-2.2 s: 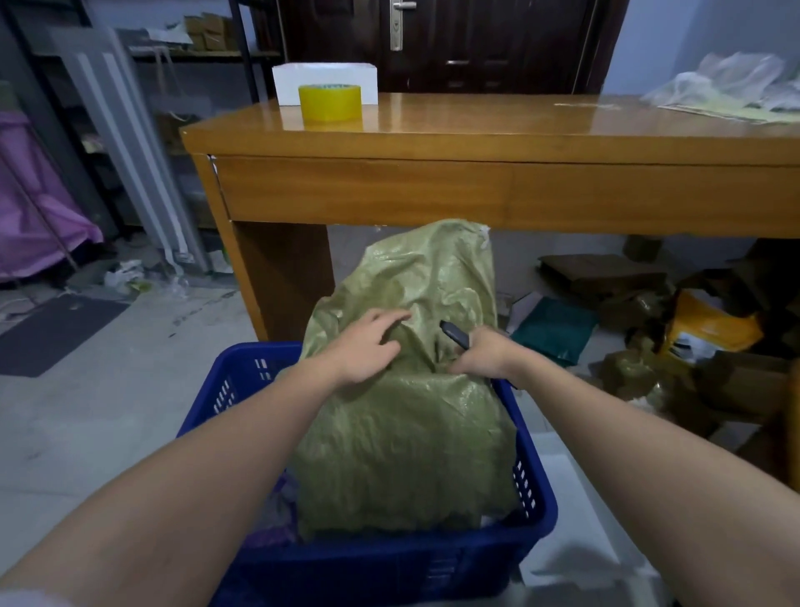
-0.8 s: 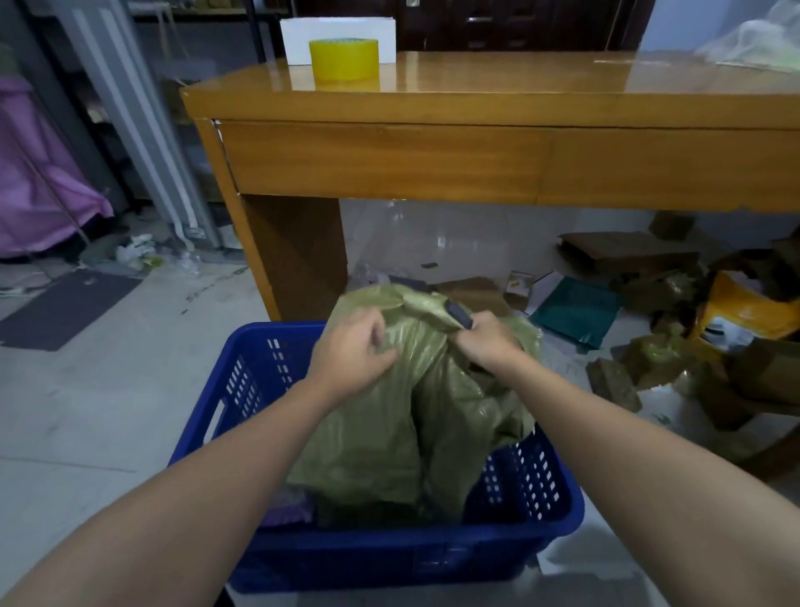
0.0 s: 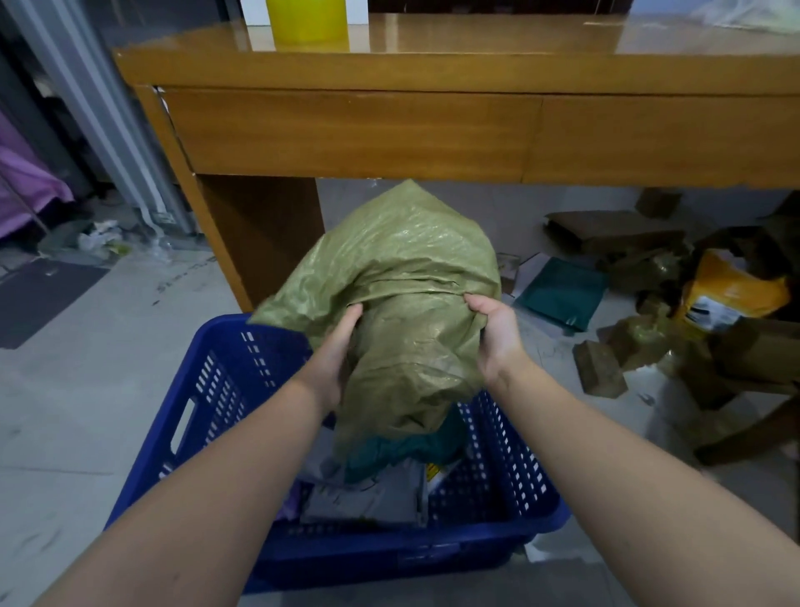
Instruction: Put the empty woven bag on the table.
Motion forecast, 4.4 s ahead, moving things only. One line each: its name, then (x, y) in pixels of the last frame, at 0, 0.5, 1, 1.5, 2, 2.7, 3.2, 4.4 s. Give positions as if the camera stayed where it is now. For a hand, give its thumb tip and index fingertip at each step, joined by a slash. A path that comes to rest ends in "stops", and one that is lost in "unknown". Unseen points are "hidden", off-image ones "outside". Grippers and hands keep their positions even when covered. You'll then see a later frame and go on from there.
green woven bag: (398, 307) (380, 306) (334, 286) (375, 266) (390, 274) (387, 270) (400, 268) (526, 27)
black utility knife: hidden hidden (437, 282) (464, 282) (492, 283) (469, 307) (482, 280) (636, 56)
left hand: (371, 296)/(370, 320) (377, 323)/(382, 329) (346, 314)/(333, 315) (386, 284)/(407, 292) (390, 349)/(382, 248) (346, 260)/(380, 266) (354, 274)/(368, 282) (470, 47)/(426, 24)
right hand: (456, 302)/(437, 303) (429, 309)/(428, 322) (396, 300)/(420, 308) (410, 297)/(412, 314) (432, 295)/(454, 290) (417, 293)/(445, 295) (421, 283)/(431, 284) (551, 60)/(561, 58)

